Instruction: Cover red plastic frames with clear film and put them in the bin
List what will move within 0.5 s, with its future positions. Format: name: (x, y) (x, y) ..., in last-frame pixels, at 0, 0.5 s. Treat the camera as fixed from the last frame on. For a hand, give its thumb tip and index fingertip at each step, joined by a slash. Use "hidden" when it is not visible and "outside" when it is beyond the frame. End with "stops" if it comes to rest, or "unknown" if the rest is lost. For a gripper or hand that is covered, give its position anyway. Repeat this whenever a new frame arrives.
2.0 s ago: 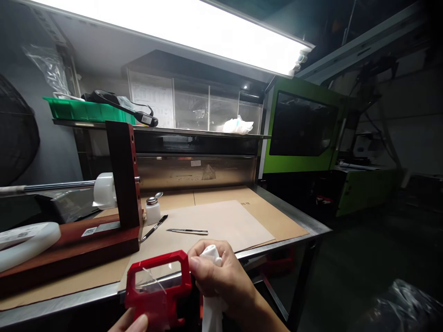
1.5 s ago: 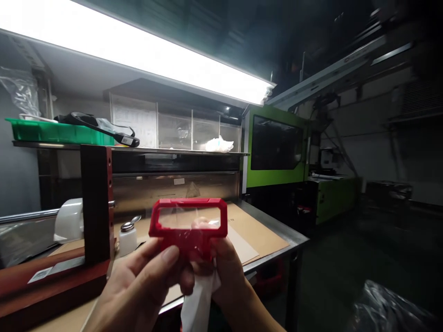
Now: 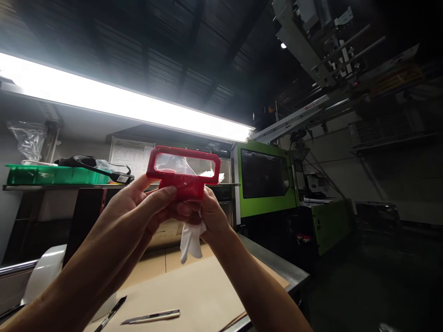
red plastic frame: (183, 171) (178, 178)
left hand: (185, 188)/(187, 179) (178, 194)/(184, 189)
right hand: (195, 185)/(197, 205) (187, 192)/(195, 208)

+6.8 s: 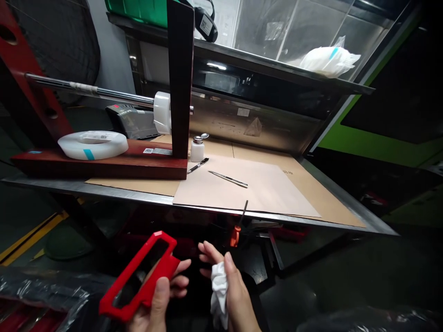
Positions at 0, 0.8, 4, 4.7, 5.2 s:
red plastic frame: (141, 277) (160, 251) hidden hidden outside
white wiping cloth: (219, 293) (183, 301) (213, 149) (214, 145) hidden
left hand: (164, 271)/(178, 264) (181, 255)/(176, 247) unknown
right hand: (229, 251)/(204, 244) (183, 303)/(190, 300) (204, 141)/(200, 144) (207, 134)/(200, 133) unknown

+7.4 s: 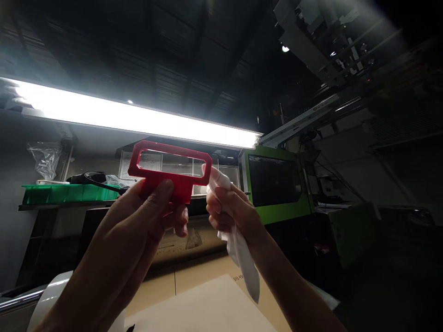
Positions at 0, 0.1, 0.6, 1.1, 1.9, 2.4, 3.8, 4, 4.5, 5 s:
red plastic frame: (170, 169) (171, 168) (173, 172) (170, 174) (171, 174) (171, 178) (160, 182) (163, 182) (156, 179) (156, 177)
white wiping cloth: (237, 240) (234, 241) (231, 244) (223, 247) (222, 245) (217, 258) (208, 256) (207, 260) (202, 259) (218, 195)
left hand: (178, 186)/(184, 188) (179, 187)/(186, 187) (180, 188)/(188, 194) (179, 188)/(186, 193) (163, 182)/(176, 186) (182, 191)/(186, 196) (173, 194)/(178, 193) (172, 197)/(179, 192) (168, 191)/(171, 195) (168, 190)/(171, 195)
right hand: (215, 187)/(202, 175) (211, 190)/(196, 175) (210, 193)/(194, 172) (209, 195)/(192, 177) (209, 194)/(198, 177) (212, 198)/(199, 173) (201, 196)/(189, 184) (203, 200)/(195, 188) (206, 199)/(199, 178) (215, 206)/(199, 185)

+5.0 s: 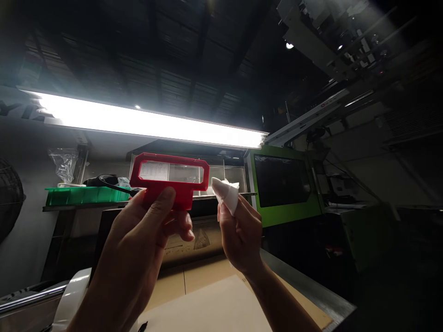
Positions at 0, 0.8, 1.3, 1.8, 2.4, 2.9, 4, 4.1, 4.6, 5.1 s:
red plastic frame: (169, 179) (171, 176) (61, 329) outside outside hidden outside outside outside outside
white wiping cloth: (227, 196) (232, 230) (221, 320) outside outside outside outside outside outside outside
roll of clear film: (72, 297) (72, 297) (72, 297) (72, 297) (72, 297) (17, 319) (74, 301) stops
right hand: (224, 206)/(209, 186) (225, 196)/(214, 180) (182, 278)/(189, 290) (85, 327)/(87, 331) outside outside outside outside outside outside

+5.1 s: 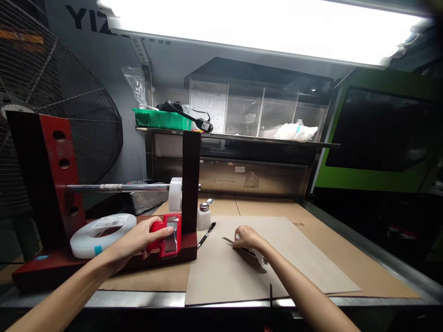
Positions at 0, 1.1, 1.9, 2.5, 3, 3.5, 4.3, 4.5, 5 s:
red plastic frame: (167, 236) (165, 238) (161, 250) (176, 265) (168, 246) (152, 240) (155, 236) (164, 239) (168, 239)
white wiping cloth: (260, 257) (203, 225) (258, 259) (231, 266) (218, 258) (180, 248) (194, 258) (197, 284) (204, 302)
metal utility knife: (244, 248) (203, 209) (238, 248) (245, 251) stops
left hand: (177, 226)/(168, 233) (172, 215)/(168, 228) (171, 225)/(167, 237) (187, 242)/(173, 258) (159, 234)/(155, 218) unknown
right hand: (230, 241)/(235, 241) (188, 212)/(185, 215) (232, 247)/(231, 245) (192, 233)/(195, 243) (178, 254)/(182, 255) (162, 248)/(165, 249) (174, 222)/(179, 226) (170, 244)/(177, 248) (173, 258)/(181, 262)

